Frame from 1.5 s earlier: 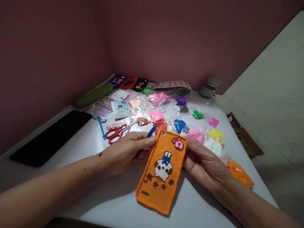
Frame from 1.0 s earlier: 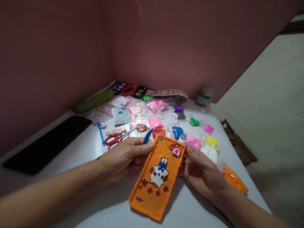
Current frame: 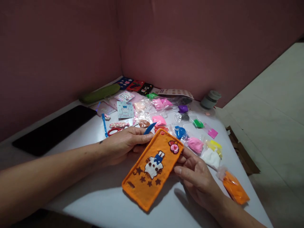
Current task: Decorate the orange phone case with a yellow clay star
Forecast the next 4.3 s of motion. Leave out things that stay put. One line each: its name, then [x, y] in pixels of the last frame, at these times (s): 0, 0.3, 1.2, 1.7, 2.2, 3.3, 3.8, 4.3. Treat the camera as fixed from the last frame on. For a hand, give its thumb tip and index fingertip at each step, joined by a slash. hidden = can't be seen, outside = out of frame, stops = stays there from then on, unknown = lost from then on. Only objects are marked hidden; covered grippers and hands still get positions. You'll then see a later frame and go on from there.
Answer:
orange decorated phone case: [153, 168] [151, 169] [153, 170] [154, 171] [155, 169] [150, 160] [150, 166] [150, 170]
left hand: [158, 136]/[151, 146] [158, 138]/[150, 146] [161, 138]/[148, 145] [158, 137]/[158, 142] [158, 138]/[151, 147] [151, 131]/[151, 137] [155, 136]/[144, 143] [153, 139]/[146, 146]
right hand: [173, 169]/[168, 146] [176, 166]/[171, 147] [172, 174]/[167, 151] [173, 175]/[167, 150] [179, 165]/[175, 147] [188, 177]/[180, 152] [211, 156]/[211, 161] [203, 178]/[203, 184]

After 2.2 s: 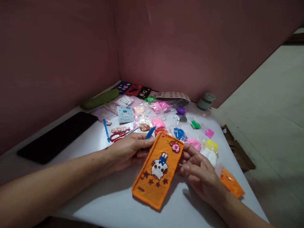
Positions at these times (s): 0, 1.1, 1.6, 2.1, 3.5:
orange decorated phone case: [158, 170] [153, 161] [154, 167] [153, 171] hidden
blue plastic clay knife: [149, 136] [146, 130] [148, 134] [149, 136] hidden
left hand: [159, 140]/[153, 149] [153, 133]/[153, 139] [157, 139]/[146, 146] [155, 141]/[148, 148] unknown
right hand: [181, 165]/[176, 148] [188, 175]/[180, 152] [209, 154]/[208, 160] [202, 176]/[203, 181] unknown

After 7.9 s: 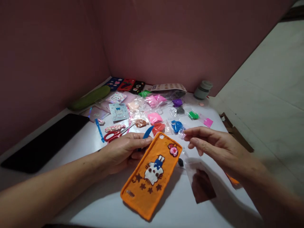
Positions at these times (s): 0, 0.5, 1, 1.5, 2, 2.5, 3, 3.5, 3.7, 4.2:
orange decorated phone case: [152, 174] [152, 177] [159, 169] [173, 172] [177, 173] [175, 175] [170, 175] [162, 179] [162, 179] [158, 178]
left hand: [155, 140]/[151, 149] [157, 143]/[147, 150] [155, 138]/[152, 149] [156, 142]/[150, 149] [157, 144]/[149, 151] [159, 147]/[155, 151] [159, 148]/[154, 151] [158, 144]/[154, 151] [155, 139]/[150, 149] [155, 139]/[155, 139]
right hand: [189, 139]/[182, 137] [178, 144]/[176, 159] [174, 160]/[165, 142] [178, 151]/[169, 140] [178, 151]/[173, 144] [177, 153]/[172, 143] [175, 156]/[169, 141] [172, 165]/[162, 143] [172, 162]/[164, 143] [172, 159]/[165, 146]

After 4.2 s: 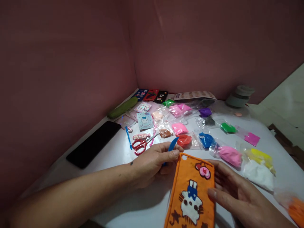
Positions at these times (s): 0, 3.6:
orange decorated phone case: [191, 203] [186, 191]
blue plastic clay knife: [171, 148] [164, 129]
left hand: [185, 153]/[184, 153] [169, 131]/[173, 137]

